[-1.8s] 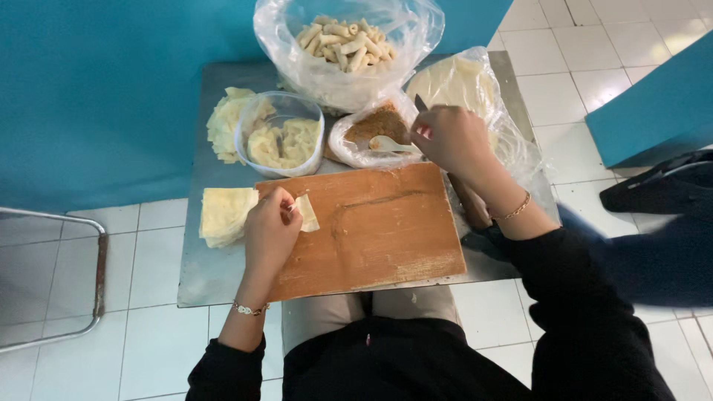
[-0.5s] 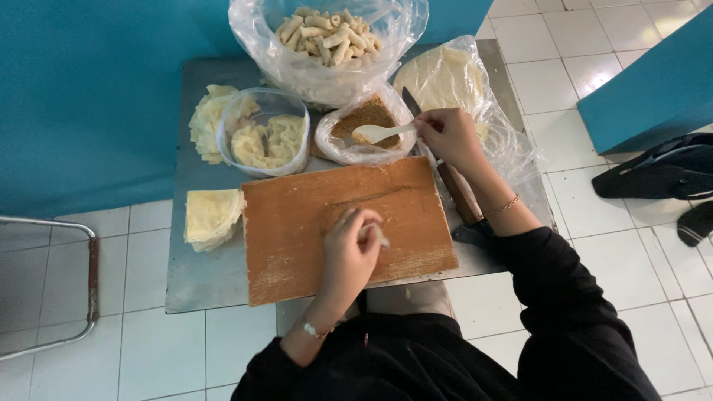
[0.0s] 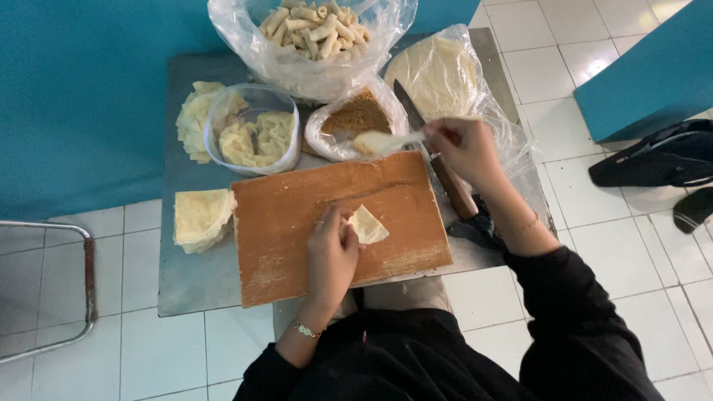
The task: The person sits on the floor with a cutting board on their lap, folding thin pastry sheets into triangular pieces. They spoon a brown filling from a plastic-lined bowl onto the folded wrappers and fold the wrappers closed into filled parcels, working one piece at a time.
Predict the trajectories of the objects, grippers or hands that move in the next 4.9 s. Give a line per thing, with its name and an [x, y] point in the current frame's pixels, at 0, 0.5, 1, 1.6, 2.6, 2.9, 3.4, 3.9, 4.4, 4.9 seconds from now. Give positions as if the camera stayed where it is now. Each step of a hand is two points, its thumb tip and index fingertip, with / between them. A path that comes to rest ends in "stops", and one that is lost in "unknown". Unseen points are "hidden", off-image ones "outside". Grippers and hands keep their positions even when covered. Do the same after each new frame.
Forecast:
white plastic spoon: [384, 141] [391, 216] [372, 231] [393, 184] [366, 132] stops
left hand: [352, 227]/[350, 217] [347, 239]/[341, 214] [348, 241]/[335, 213] [350, 237]/[343, 213] [358, 244]/[360, 219] [359, 253]/[367, 225] [349, 249]/[373, 218] [356, 234]/[357, 213] [358, 232]/[359, 231] [357, 223]/[350, 221]
right hand: [430, 133]/[425, 133] [431, 209]/[425, 203] [426, 242]/[413, 232] [447, 195]/[442, 195] [380, 237]/[386, 225] [380, 242]/[377, 220] [375, 250]/[370, 208] [363, 247]/[352, 206] [367, 234]/[343, 188] [371, 244]/[351, 215]

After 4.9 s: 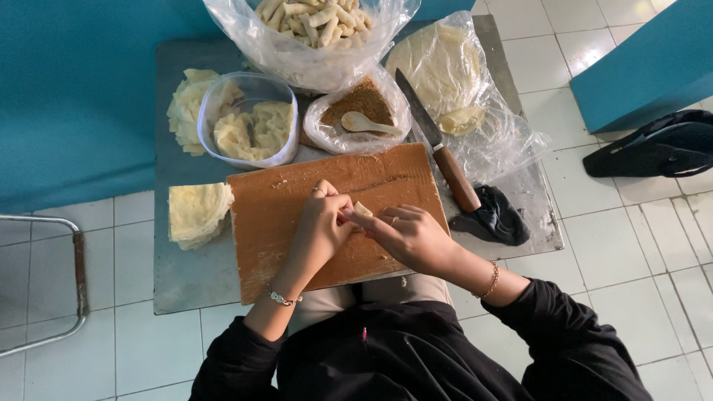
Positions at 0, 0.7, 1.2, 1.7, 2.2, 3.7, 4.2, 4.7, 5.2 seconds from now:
thin triangular pastry wrapper: [361, 214] [359, 214] [357, 211] [359, 211] [359, 209] [359, 199] [355, 196] [350, 182] hidden
left hand: [356, 216]/[348, 214] [355, 229]/[352, 222] [349, 221]/[349, 219] [354, 219]/[350, 216] [351, 221]/[353, 212] [338, 208]/[347, 199] [345, 204]/[348, 190] [307, 212]/[303, 196] [257, 255]/[254, 248]
right hand: [371, 238]/[351, 209] [366, 235]/[356, 196] [371, 225]/[364, 218] [370, 224]/[364, 214] [378, 228]/[361, 210] [375, 221]/[361, 201] [369, 205]/[359, 191] [373, 185]/[361, 169] [374, 146]/[367, 128]

